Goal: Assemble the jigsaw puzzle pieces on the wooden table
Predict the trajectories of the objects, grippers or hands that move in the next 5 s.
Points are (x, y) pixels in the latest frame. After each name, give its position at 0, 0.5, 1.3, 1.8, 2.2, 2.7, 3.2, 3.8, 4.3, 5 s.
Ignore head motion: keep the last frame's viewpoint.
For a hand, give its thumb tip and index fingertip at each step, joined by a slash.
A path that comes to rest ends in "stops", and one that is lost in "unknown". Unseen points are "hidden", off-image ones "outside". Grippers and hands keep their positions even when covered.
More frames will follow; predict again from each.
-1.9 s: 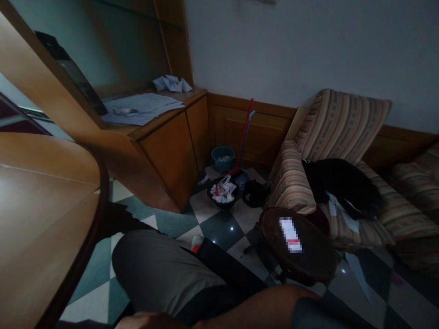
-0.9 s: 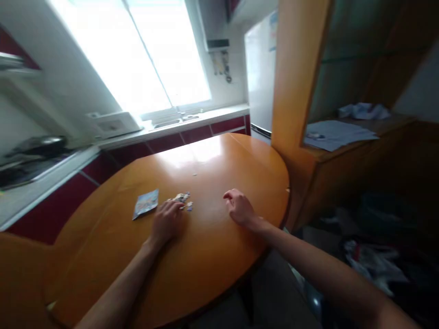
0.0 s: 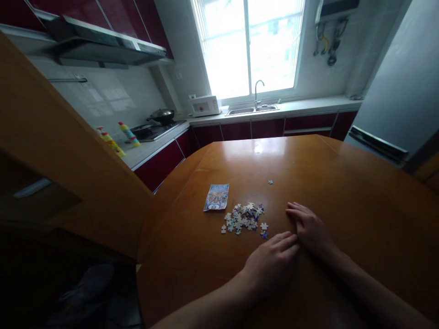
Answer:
puzzle reference picture card: (217, 197) (217, 197) (217, 197) (217, 197) (217, 197) (217, 197) (217, 197) (224, 195) (234, 187) (267, 187)
pile of jigsaw pieces: (244, 218) (244, 218) (244, 218) (244, 218) (244, 218) (244, 218) (244, 218) (248, 217) (281, 224) (271, 230)
light blue jigsaw piece: (270, 182) (270, 182) (270, 182) (271, 192) (270, 194) (270, 194) (270, 194) hidden hidden hidden
left hand: (299, 260)/(306, 247) (298, 256)/(307, 247) (242, 202)/(242, 199) (249, 194)/(252, 199) (235, 190)/(238, 190) (233, 194)/(234, 192) (246, 196)/(245, 190) (241, 230)/(232, 207) (287, 240)/(290, 216) (270, 202)/(276, 195)
right hand: (295, 217)/(284, 210) (295, 215)/(284, 210) (263, 192)/(256, 189) (267, 192)/(265, 194) (276, 210)/(270, 209) (281, 213)/(275, 200) (272, 216)/(266, 201) (268, 206)/(264, 195) (283, 195)/(276, 190) (281, 223)/(273, 218)

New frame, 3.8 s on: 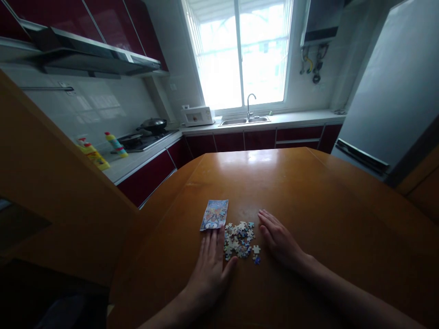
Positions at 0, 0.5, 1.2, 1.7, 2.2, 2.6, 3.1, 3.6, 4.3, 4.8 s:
puzzle reference picture card: (215, 215) (226, 206) (259, 205) (266, 205) (274, 205) (286, 206) (312, 212) stops
pile of jigsaw pieces: (239, 240) (274, 249) (264, 255) stops
left hand: (232, 255)/(223, 228) (281, 268)/(284, 238) (263, 221)/(269, 213) (263, 214)/(268, 210) (266, 215)/(272, 206) (264, 228)/(269, 227) (263, 254)/(265, 241) (257, 239)/(257, 243) (250, 227)/(252, 233) (266, 238)/(264, 238)
right hand: (261, 227)/(256, 214) (276, 215)/(268, 208) (275, 246)/(266, 240) (275, 211)/(269, 204) (271, 252)/(264, 238) (296, 225)/(288, 215) (288, 239)/(282, 233) (272, 242)/(271, 245) (273, 234)/(269, 231) (267, 237)/(268, 235)

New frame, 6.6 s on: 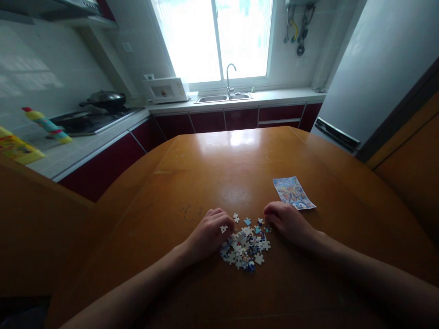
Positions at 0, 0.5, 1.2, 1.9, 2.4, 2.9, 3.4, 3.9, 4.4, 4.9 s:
left hand: (233, 227)/(232, 230) (219, 213)/(224, 217) (225, 222)/(228, 222) (224, 228)/(220, 227) (215, 227)/(209, 229) (213, 234)/(218, 237) (230, 233)/(226, 228) (227, 227)/(225, 232) (227, 225)/(228, 218) (206, 219)/(208, 224)
right hand: (267, 214)/(265, 217) (265, 211)/(262, 216) (234, 217)/(236, 218) (235, 223)/(226, 223) (236, 217)/(230, 219) (237, 244)/(238, 241) (231, 224)/(231, 222) (227, 224)/(231, 226) (231, 223)/(235, 227) (233, 221)/(236, 226)

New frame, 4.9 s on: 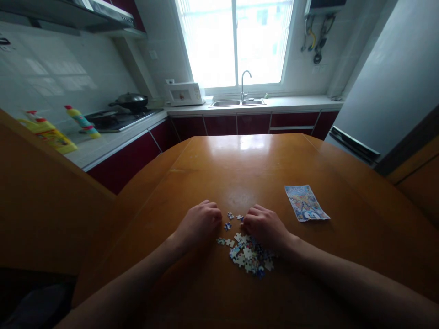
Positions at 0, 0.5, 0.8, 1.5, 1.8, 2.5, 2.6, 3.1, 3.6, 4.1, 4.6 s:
left hand: (218, 219)/(220, 224) (231, 243)/(233, 244) (235, 244)/(233, 249) (218, 229)/(217, 230) (232, 236)/(234, 236) (230, 228)/(231, 228) (233, 231)/(237, 225) (243, 239)/(246, 243) (240, 234)/(240, 237) (234, 255)/(234, 250) (230, 254)/(231, 254)
right hand: (244, 224)/(247, 229) (245, 233)/(246, 235) (245, 238)/(247, 241) (264, 208)/(268, 217) (287, 243)/(290, 252) (277, 249)/(277, 256) (280, 252)/(278, 259) (276, 256)/(273, 258) (268, 248)/(265, 253) (289, 257)/(284, 262) (302, 269)/(298, 274)

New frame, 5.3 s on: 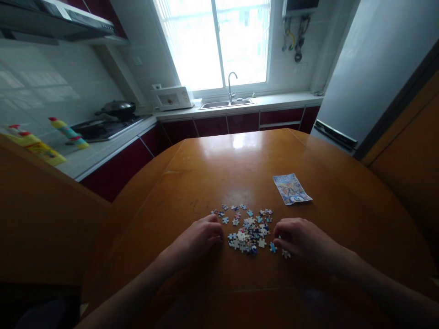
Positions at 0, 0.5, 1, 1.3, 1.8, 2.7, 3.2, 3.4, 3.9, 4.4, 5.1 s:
white-backed jigsaw piece: hidden hidden hidden (235, 246) (237, 258) (237, 274) stops
left hand: (220, 238)/(222, 241) (229, 235)/(234, 237) (241, 240)/(244, 243) (233, 237)/(235, 240) (235, 260)/(233, 262) (226, 263)/(222, 257) (231, 253)/(227, 252) (233, 248)/(232, 244) (228, 244)/(226, 250) (238, 253)/(235, 255) (249, 255)/(256, 245)
right hand: (276, 242)/(277, 244) (267, 238)/(266, 244) (259, 248)/(253, 244) (264, 242)/(261, 242) (267, 246)/(266, 248) (267, 257)/(267, 266) (268, 254)/(268, 265) (268, 242)/(263, 249) (266, 236)/(264, 242) (266, 237)/(264, 242) (259, 249)/(257, 248)

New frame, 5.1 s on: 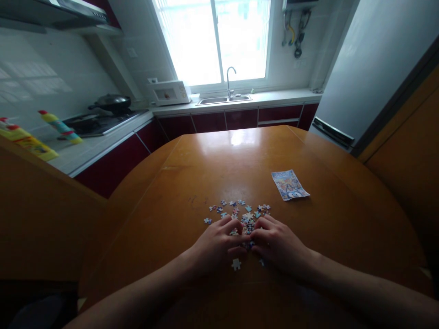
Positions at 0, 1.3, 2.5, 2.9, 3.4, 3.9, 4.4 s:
pile of jigsaw pieces: (248, 225) (250, 228) (250, 228) (250, 228) (248, 234) stops
left hand: (246, 250)/(252, 240) (244, 249)/(242, 247) (242, 256)/(249, 248) (244, 252)/(251, 244) (239, 236)/(242, 233) (234, 224)/(239, 220) (240, 227)/(240, 229)
right hand: (256, 244)/(253, 243) (264, 228)/(265, 234) (264, 230)/(265, 237) (264, 249)/(262, 254) (257, 235)/(252, 233) (255, 222)/(249, 222) (254, 220)/(253, 223)

